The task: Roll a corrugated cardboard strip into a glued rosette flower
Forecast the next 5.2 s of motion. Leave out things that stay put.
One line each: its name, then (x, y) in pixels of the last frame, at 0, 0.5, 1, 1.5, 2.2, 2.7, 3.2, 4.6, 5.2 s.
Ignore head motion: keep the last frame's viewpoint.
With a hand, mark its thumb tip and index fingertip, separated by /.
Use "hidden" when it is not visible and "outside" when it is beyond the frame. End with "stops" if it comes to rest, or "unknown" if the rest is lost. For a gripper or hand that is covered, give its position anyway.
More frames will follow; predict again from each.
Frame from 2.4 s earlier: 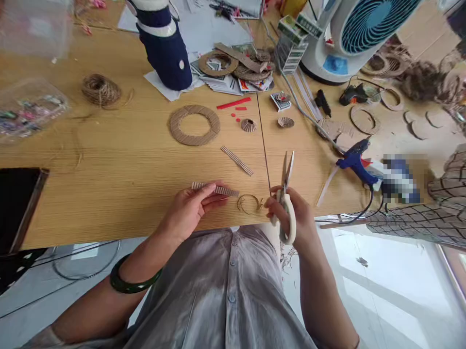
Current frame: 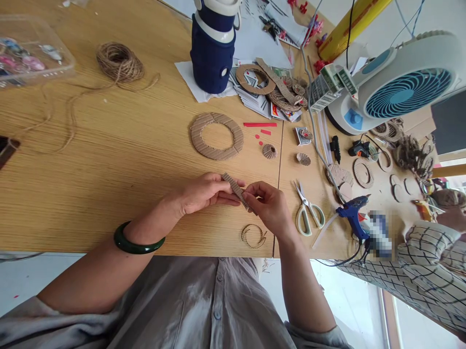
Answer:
white-handled scissors: (307, 207) (307, 207) (307, 207) (307, 207) (307, 207) (307, 207) (305, 209) (287, 279) (284, 276)
corrugated cardboard strip: (234, 190) (237, 189) (236, 186) (240, 188) (248, 208) (256, 222) (258, 229) (244, 247) (242, 246)
left hand: (239, 188)/(247, 187) (235, 179)/(247, 185) (233, 177)/(245, 184) (236, 179)/(246, 184) (251, 207)/(251, 193) (251, 223)/(253, 223) (248, 233)/(258, 235) (260, 241)/(254, 247) (259, 240)/(252, 246)
right hand: (241, 193)/(246, 198) (253, 188)/(250, 192) (247, 203)/(247, 197) (251, 202)/(252, 205) (259, 213)/(256, 217) (283, 218)/(278, 215) (305, 219)/(308, 210) (274, 296)/(263, 279) (271, 291)/(260, 275)

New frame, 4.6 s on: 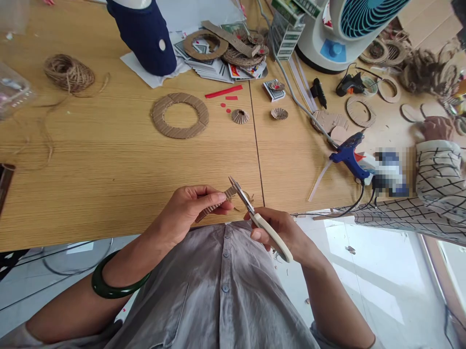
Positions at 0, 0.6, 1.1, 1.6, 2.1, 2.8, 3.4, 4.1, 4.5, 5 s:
white-handled scissors: (258, 218) (256, 217) (255, 216) (261, 213) (253, 218) (252, 217) (278, 188) (300, 174) stops
corrugated cardboard strip: (216, 203) (215, 203) (216, 202) (215, 200) (214, 201) (215, 201) (207, 195) (179, 188) (194, 194) (196, 192)
left hand: (230, 194)/(228, 202) (230, 193)/(228, 202) (229, 192)/(228, 200) (226, 191)/(225, 199) (228, 191)/(226, 198) (228, 191)/(227, 200) (218, 183)/(218, 194) (191, 179)/(186, 183) (203, 184)/(202, 188) (206, 180)/(207, 187)
right hand: (246, 235)/(247, 230) (246, 233)/(246, 228) (244, 230)/(246, 228) (247, 229)/(249, 219) (241, 236)/(244, 227) (240, 232)/(244, 229) (271, 197)/(276, 191) (242, 217)/(231, 203) (304, 237)/(300, 232) (277, 240)/(273, 239)

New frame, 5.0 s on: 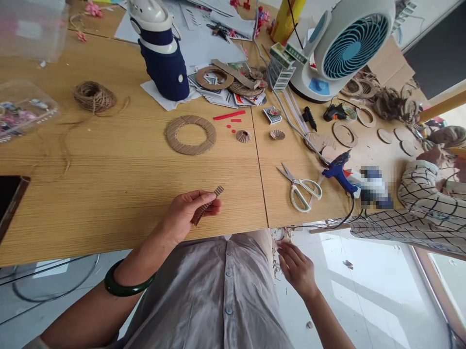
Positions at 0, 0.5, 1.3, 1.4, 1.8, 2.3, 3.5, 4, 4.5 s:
white-handled scissors: (299, 186) (299, 183) (304, 168) stops
corrugated cardboard strip: (208, 204) (214, 196) (225, 159) (222, 159) (223, 155) (223, 160) (221, 153) stops
left hand: (218, 192)/(217, 199) (227, 188)/(224, 194) (232, 160)/(234, 161) (229, 159)/(230, 161) (229, 157)/(229, 152) (229, 151)/(229, 155) (223, 149)/(225, 155) stops
right hand: (279, 251)/(275, 251) (291, 191)/(286, 180) (231, 154)/(226, 147) (226, 156)/(221, 148) (239, 146)/(234, 145) (230, 155)/(227, 154) (223, 149)/(220, 148) (229, 149)/(229, 150) (225, 152)/(226, 153)

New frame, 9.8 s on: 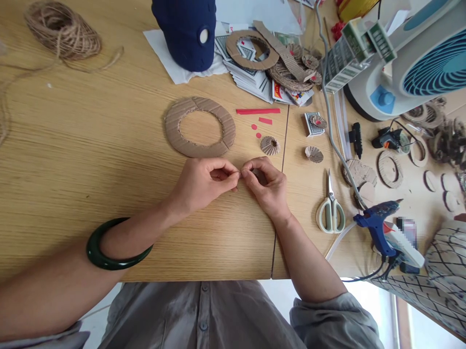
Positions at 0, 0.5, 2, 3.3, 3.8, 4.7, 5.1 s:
right hand: (242, 170)/(242, 175) (241, 169)/(240, 173) (241, 171)/(242, 174) (243, 168)/(244, 174) (259, 159)/(249, 160) (240, 169)/(242, 176) (239, 169)/(239, 171)

